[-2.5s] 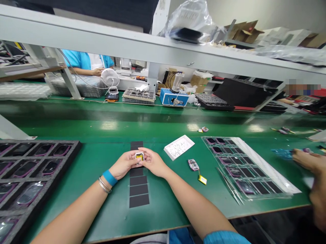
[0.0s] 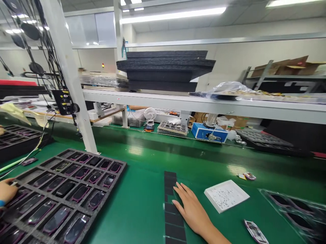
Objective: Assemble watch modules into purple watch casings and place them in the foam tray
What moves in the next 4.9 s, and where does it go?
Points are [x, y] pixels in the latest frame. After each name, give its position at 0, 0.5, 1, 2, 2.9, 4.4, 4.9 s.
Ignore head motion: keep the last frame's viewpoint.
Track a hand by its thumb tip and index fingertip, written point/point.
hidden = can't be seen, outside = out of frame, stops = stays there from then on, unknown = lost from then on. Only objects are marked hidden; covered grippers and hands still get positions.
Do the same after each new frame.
purple watch casing with module and yellow battery: [250, 176] [250, 176] [250, 176] [219, 155] [186, 188] [190, 191] [191, 191]
right hand: [174, 200]/[173, 188] [175, 201]/[172, 187] [215, 164]/[212, 159] [213, 159]/[215, 152] [184, 196]/[183, 194] [180, 197]/[181, 197] [183, 200]/[182, 196]

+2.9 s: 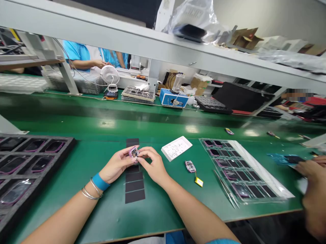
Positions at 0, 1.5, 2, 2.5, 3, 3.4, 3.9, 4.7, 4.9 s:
right hand: [139, 158]/[137, 157] [136, 160]/[137, 159] [138, 161]/[137, 158] [138, 161]/[135, 158] [167, 145]/[163, 146] [151, 151]/[148, 151] [143, 157]/[141, 158] [141, 157]/[138, 158] [157, 146]/[153, 146]

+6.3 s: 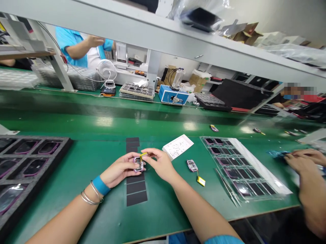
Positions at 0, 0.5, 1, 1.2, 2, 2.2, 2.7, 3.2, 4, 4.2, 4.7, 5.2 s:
purple watch casing with module and yellow battery: [139, 163] [129, 158] [131, 160] [131, 160] [135, 163] [134, 164] [135, 165] [138, 164] [136, 158] [137, 159] [125, 152] outside
left hand: [141, 165]/[141, 157] [134, 156]/[134, 154] [134, 157]/[134, 155] [135, 157]/[134, 156] [141, 161]/[139, 159] [141, 161]/[140, 160] [139, 161]/[139, 159] [140, 162]/[141, 157] [138, 158]/[141, 151] [141, 159]/[142, 152] [127, 152]/[128, 143] outside
right hand: [144, 158]/[141, 152] [142, 163]/[139, 163] [139, 167]/[138, 168] [139, 166]/[139, 167] [138, 165]/[142, 162] [137, 165]/[141, 162] [137, 165]/[138, 166] [140, 157]/[141, 156] [139, 162]/[136, 155] [137, 165]/[137, 151] [136, 165]/[140, 144] [133, 164]/[135, 149]

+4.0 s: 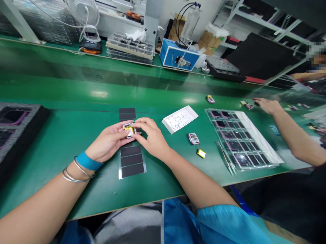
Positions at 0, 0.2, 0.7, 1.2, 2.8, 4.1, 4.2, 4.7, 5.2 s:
purple watch casing with module and yellow battery: [130, 130] [131, 131] [114, 122] hidden hidden hidden hidden hidden hidden
purple watch casing with module and yellow battery: [210, 99] [210, 99] [210, 99] [210, 99] [210, 99] [165, 91] [155, 107] [135, 125] [129, 127]
left hand: [132, 130]/[136, 122] [135, 131]/[137, 123] [116, 121]/[118, 111] unknown
right hand: [133, 134]/[129, 127] [132, 137]/[131, 122] [130, 137]/[134, 114] [127, 136]/[129, 120] [125, 133]/[123, 128] [164, 94]/[160, 85] [152, 108]/[147, 98] [140, 122]/[136, 117] [136, 132]/[134, 131]

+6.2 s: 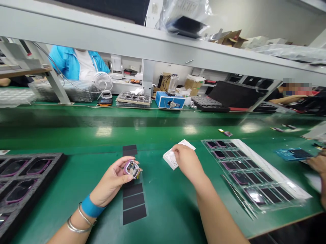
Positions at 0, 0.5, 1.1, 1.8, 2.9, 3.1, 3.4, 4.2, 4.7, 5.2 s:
purple watch casing with module and yellow battery: [132, 169] [137, 172] [136, 173] [127, 168] [119, 174] [120, 178] [121, 176] [121, 177] [120, 177] [125, 180]
left hand: [134, 173]/[134, 158] [138, 178]/[137, 161] [138, 177]/[138, 162] [127, 167]/[129, 155] [128, 166]/[130, 164] [128, 168]/[130, 165] [129, 168]/[130, 165] [128, 167]/[130, 165] [129, 168]/[130, 166] [134, 172]/[133, 171]
right hand: [173, 151]/[170, 152] [144, 169]/[142, 169] [142, 170]/[138, 173] [136, 179]/[136, 171] [137, 175]/[134, 176] [134, 180]/[132, 179] [132, 177]/[132, 178] [132, 176]/[133, 175] [133, 178]/[132, 180] [135, 177]/[138, 176]

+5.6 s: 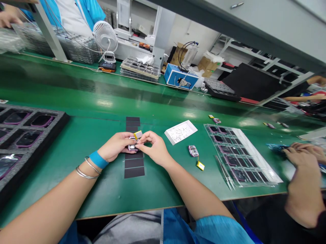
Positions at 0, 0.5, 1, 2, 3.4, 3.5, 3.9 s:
purple watch casing with module and yellow battery: [133, 143] [133, 143] [135, 144] [135, 137] hidden hidden hidden
left hand: [141, 142]/[140, 141] [140, 141]/[140, 140] [141, 142]/[142, 140] [140, 139]/[140, 130] unknown
right hand: [137, 146]/[142, 142] [136, 145]/[139, 144] [139, 138]/[140, 134] [138, 141]/[139, 126] unknown

